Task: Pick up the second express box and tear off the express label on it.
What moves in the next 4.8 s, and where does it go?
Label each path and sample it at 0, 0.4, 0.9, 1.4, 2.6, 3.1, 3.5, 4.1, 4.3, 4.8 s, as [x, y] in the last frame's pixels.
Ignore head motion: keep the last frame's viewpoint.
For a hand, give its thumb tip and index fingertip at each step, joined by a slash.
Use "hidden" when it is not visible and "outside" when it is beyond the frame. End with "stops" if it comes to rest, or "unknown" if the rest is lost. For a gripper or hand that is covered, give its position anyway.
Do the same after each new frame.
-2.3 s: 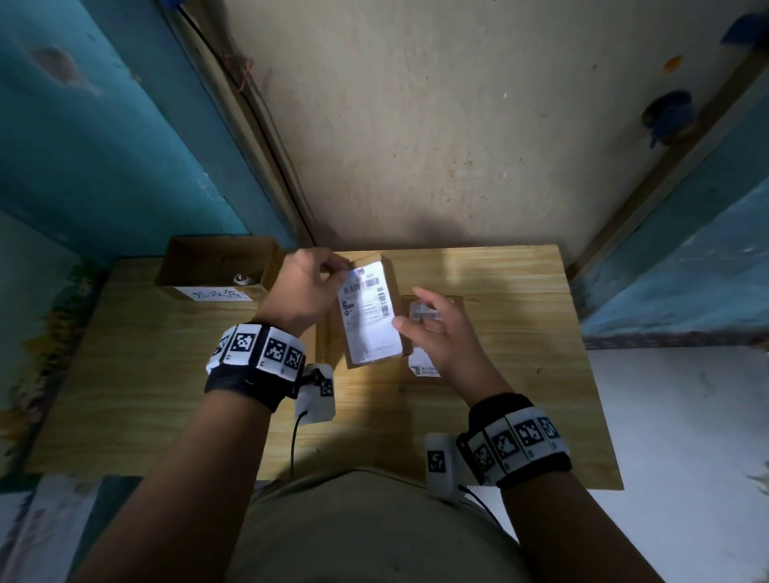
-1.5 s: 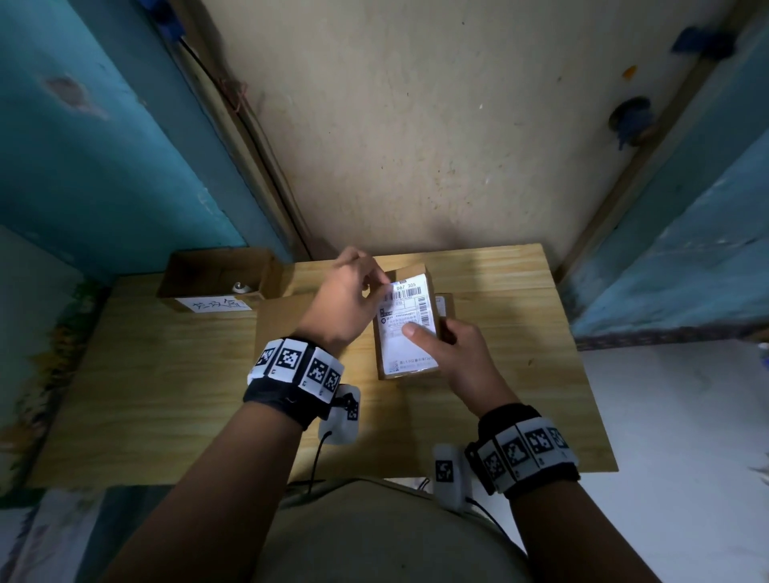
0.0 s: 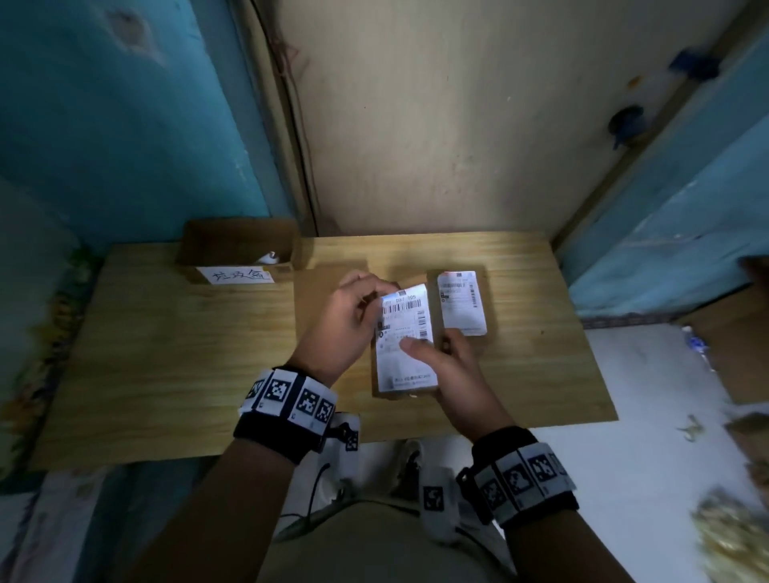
brown cardboard express box: [404, 335] [379, 342] [365, 332] [357, 329] [360, 327] [360, 331] [361, 305] [366, 316] [376, 301] [381, 297]
white express label: [405, 338] [379, 347] [368, 340] [359, 335] [363, 334] [361, 335] [356, 327] [342, 320] [343, 299] [355, 284]
left hand: [377, 298]/[396, 295] [356, 307]/[366, 304] [334, 307]/[348, 298] [321, 299]/[332, 292] [323, 296]/[331, 292] [318, 295]/[327, 277] [365, 316]/[326, 267] [356, 362]/[355, 269] [370, 341]/[327, 254] [351, 298]/[352, 293]
right hand: [403, 340]/[413, 327] [379, 348]/[381, 336] [365, 333]/[368, 327] [361, 328]/[357, 324] [364, 327]/[359, 322] [353, 334]/[366, 319] [354, 324]/[370, 298] [357, 319]/[347, 304] [359, 312]/[360, 285] [354, 311]/[392, 264]

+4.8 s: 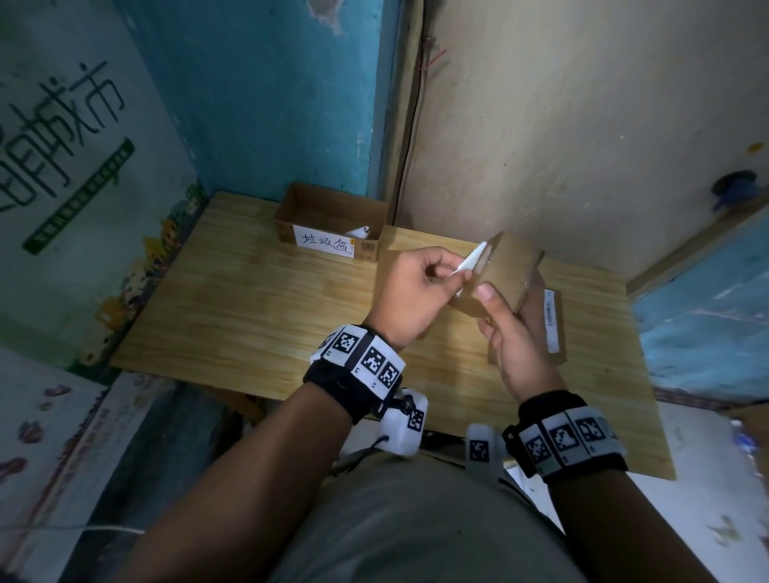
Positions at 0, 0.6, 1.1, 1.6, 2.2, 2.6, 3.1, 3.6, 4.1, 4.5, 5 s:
brown cardboard express box: [499, 278] [481, 287] [480, 283] [481, 285] [480, 290] [476, 292] [478, 296] [475, 301] [466, 304] [461, 305] [468, 299]
white express label: [471, 262] [458, 277] [457, 272] [458, 274] [458, 282] [452, 285] [453, 290] [450, 298] [439, 302] [435, 304] [438, 297]
left hand: [464, 273]/[465, 270] [459, 297]/[460, 281] [460, 295]/[449, 253] [462, 299]/[452, 265] [457, 296]/[449, 273] [455, 294]/[445, 275] [456, 296]/[449, 279] [445, 299]/[440, 285] [433, 303]/[432, 299] [429, 304]/[429, 299] [433, 296]/[433, 294]
right hand: [480, 280]/[508, 252] [467, 287]/[474, 272] [467, 284]/[470, 273] [472, 286]/[469, 275] [474, 290]/[472, 277] [475, 290]/[478, 277] [480, 294]/[478, 280] [479, 299]/[483, 284] [467, 302]/[472, 283] [461, 305]/[469, 288] [466, 296]/[471, 280]

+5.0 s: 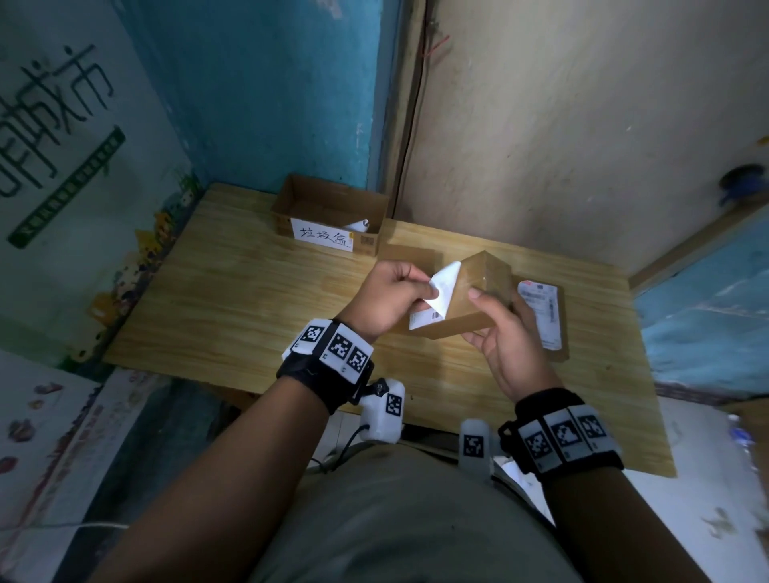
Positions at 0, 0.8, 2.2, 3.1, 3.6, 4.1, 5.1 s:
brown cardboard express box: [469, 296] [480, 302] [482, 310] [484, 317] [480, 317] [473, 316] [474, 271]
white express label: [439, 293] [453, 299] [450, 305] [453, 311] [450, 312] [443, 311] [444, 269]
left hand: [433, 293]/[433, 291] [446, 298]/[444, 294] [441, 299]/[439, 297] [446, 305]/[444, 301] [443, 306]/[441, 302] [435, 305]/[433, 302] [437, 266]/[435, 264]
right hand: [467, 293]/[472, 276] [482, 300]/[486, 286] [484, 308]/[490, 289] [489, 315]/[491, 295] [484, 315]/[488, 296] [478, 314]/[481, 295] [478, 274]/[480, 257]

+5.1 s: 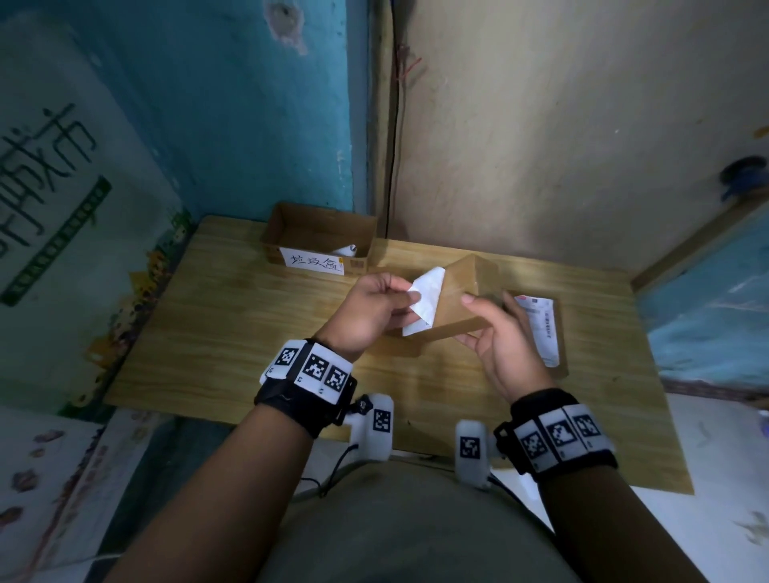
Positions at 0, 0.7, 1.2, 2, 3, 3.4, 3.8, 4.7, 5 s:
brown cardboard express box: [457, 297] [513, 292] [557, 288] [580, 268] [577, 266] [579, 270] [579, 276] [578, 280] [576, 284]
white express label: [424, 298] [484, 291] [516, 290] [537, 267] [541, 265] [542, 269] [542, 275] [538, 281] [534, 285]
left hand: [417, 296]/[413, 294] [507, 289]/[485, 292] [539, 298]/[532, 296] [556, 259]/[550, 256] [551, 258]/[559, 276] [551, 263]/[559, 278] [551, 268]/[558, 284] [550, 275]/[551, 291] [549, 278]/[538, 299]
right hand: [461, 301]/[463, 281] [515, 295]/[505, 275] [560, 301]/[548, 274] [583, 277]/[575, 251] [582, 275]/[570, 252] [585, 280]/[575, 256] [582, 285]/[574, 260] [582, 289]/[572, 266] [582, 292]/[571, 269]

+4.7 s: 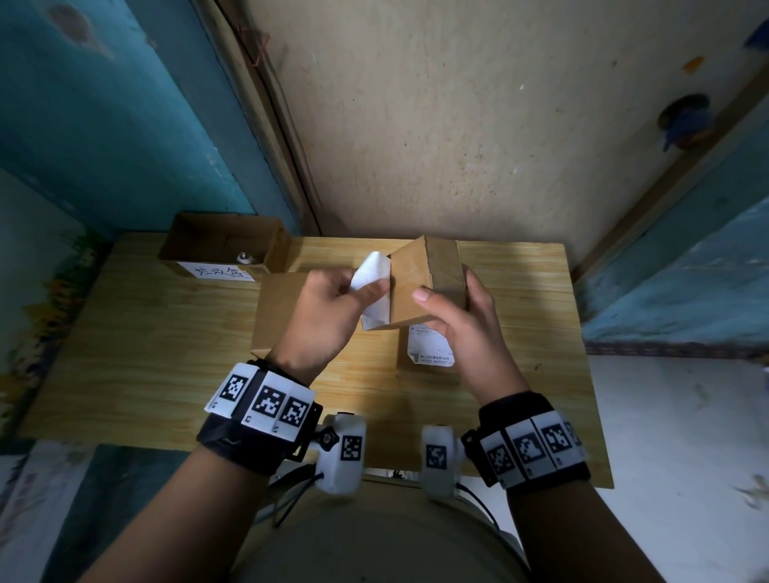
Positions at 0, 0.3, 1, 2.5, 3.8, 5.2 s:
brown cardboard express box: [419, 281] [419, 286] [417, 290] [419, 299] [421, 302] [430, 304]
white express label: [373, 287] [372, 291] [369, 295] [369, 304] [367, 307] [375, 306]
left hand: [386, 279]/[388, 297] [386, 282]/[381, 305] [383, 286]/[381, 309] [380, 295]/[384, 308] [377, 296]/[381, 308] [385, 295]/[387, 306]
right hand: [417, 293]/[420, 264] [417, 296]/[420, 267] [417, 297]/[419, 269] [424, 308]/[427, 277] [423, 309]/[428, 280] [440, 310]/[442, 284]

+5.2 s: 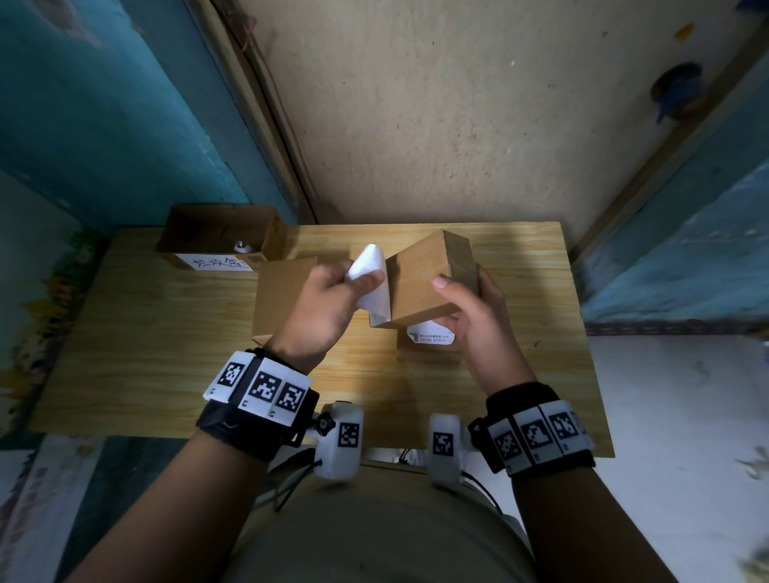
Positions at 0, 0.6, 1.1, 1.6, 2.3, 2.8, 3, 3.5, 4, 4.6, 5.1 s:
brown cardboard express box: [427, 279] [432, 283] [428, 283] [427, 283] [430, 280] [435, 281] [436, 281] [435, 282] [439, 287] [438, 284] [444, 280]
white express label: [371, 282] [368, 285] [363, 285] [363, 284] [366, 281] [367, 279] [364, 277] [354, 279] [345, 284] [335, 282] [339, 271]
left hand: [381, 270]/[384, 281] [369, 273]/[367, 272] [369, 276]/[352, 269] [369, 274]/[355, 267] [376, 267]/[359, 264] [369, 266]/[360, 261] [363, 262]/[359, 261] [348, 258]/[340, 262] [325, 262]/[352, 266] [310, 267]/[343, 262] [311, 261]/[352, 253]
right hand: [436, 284]/[438, 259] [449, 286]/[444, 265] [444, 287]/[443, 266] [443, 287]/[440, 265] [443, 284]/[441, 264] [451, 284]/[449, 264] [456, 284]/[450, 264] [463, 284]/[451, 267] [474, 291]/[452, 279] [487, 288]/[472, 277] [493, 283]/[460, 268]

